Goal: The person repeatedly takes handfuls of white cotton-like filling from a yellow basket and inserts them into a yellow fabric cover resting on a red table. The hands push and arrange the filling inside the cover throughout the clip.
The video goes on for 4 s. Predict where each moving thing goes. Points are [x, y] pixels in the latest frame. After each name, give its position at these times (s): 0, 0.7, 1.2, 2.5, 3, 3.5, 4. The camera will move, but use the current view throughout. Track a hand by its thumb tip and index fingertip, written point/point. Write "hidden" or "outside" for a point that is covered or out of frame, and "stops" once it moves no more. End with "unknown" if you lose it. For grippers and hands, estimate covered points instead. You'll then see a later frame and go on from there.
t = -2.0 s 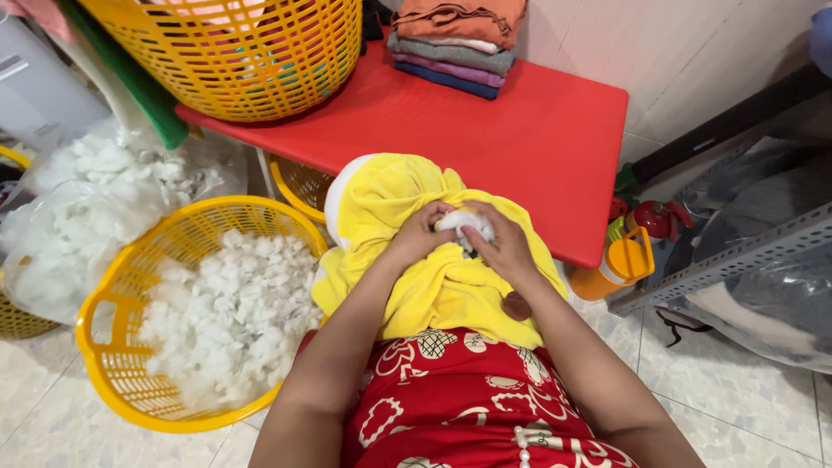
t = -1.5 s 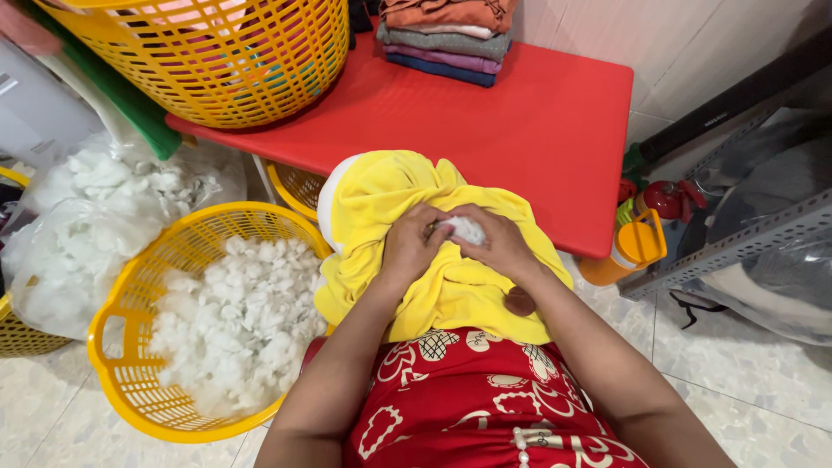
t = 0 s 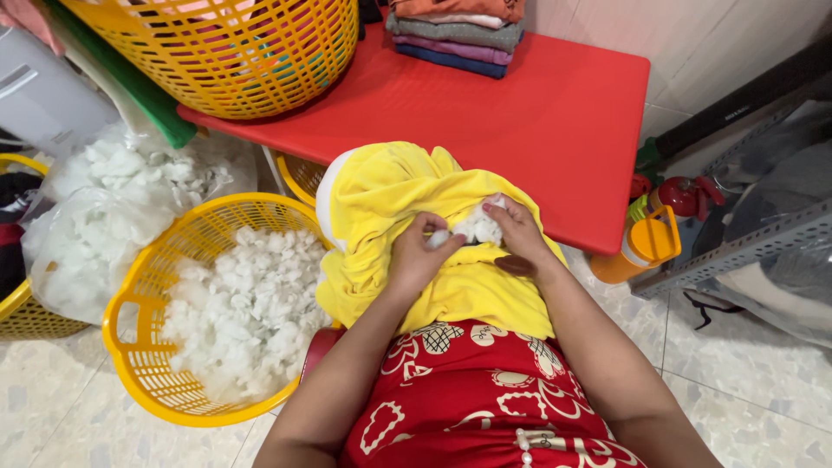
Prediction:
small tuft of white filling: hidden [415, 238] [430, 249] [326, 212] hidden hidden hidden
left hand: [457, 239]/[443, 230] [432, 233]/[425, 228] [443, 250]/[437, 240] [318, 191]/[315, 189] [216, 292]/[226, 296] [431, 225]/[433, 209] [483, 240]/[483, 216]
right hand: [487, 209]/[479, 208] [463, 236]/[466, 227] [467, 237]/[472, 227] [472, 232]/[474, 215] [478, 234]/[477, 226] [474, 241]/[474, 212] [473, 250]/[474, 205]

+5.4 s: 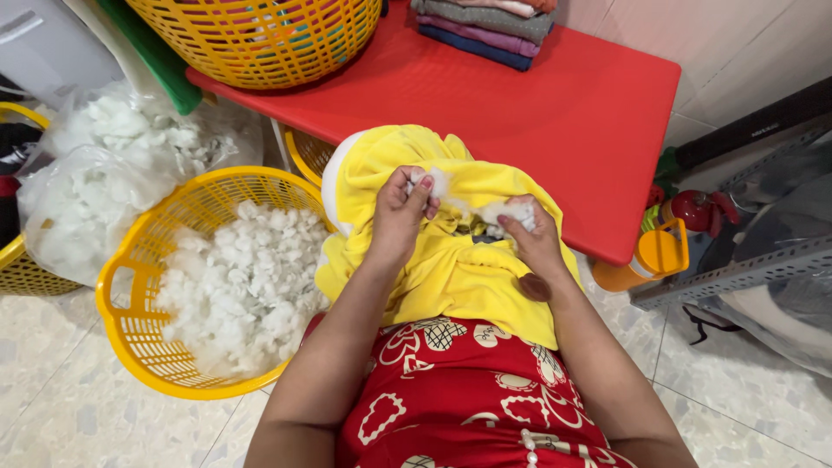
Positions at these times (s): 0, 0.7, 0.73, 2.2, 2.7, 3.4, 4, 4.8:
small tuft of white filling: [432, 183] [257, 224] [257, 224] hidden hidden hidden hidden hidden
small tuft of white filling: hidden hidden hidden hidden hidden [461, 208] [431, 194] [482, 221]
left hand: [426, 177]/[425, 178] [250, 219]/[248, 220] [256, 226]/[250, 232] [465, 208]/[456, 205] [501, 231]/[497, 209] [474, 209]/[467, 198] [446, 198]/[437, 195] [503, 233]/[497, 225]
right hand: [500, 221]/[505, 209] [500, 225]/[506, 212] [500, 225]/[506, 212] [512, 220]/[522, 217] [513, 223]/[517, 216] [520, 216]/[519, 208] [514, 220]/[519, 214] [516, 222]/[518, 213]

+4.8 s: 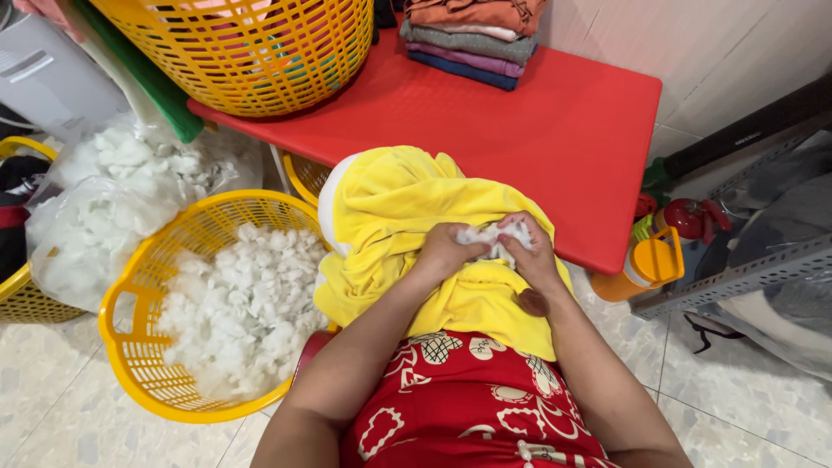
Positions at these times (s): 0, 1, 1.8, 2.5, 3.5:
small tuft of white filling: [468, 237] [260, 273] hidden hidden hidden
left hand: [489, 248]/[483, 240] [259, 260]/[262, 259] [284, 267]/[270, 267] [514, 259]/[497, 213] [417, 214]/[427, 211]
right hand: [502, 237]/[503, 228] [508, 230]/[510, 222] [512, 230]/[513, 221] [523, 237]/[503, 214] [504, 229]/[498, 226]

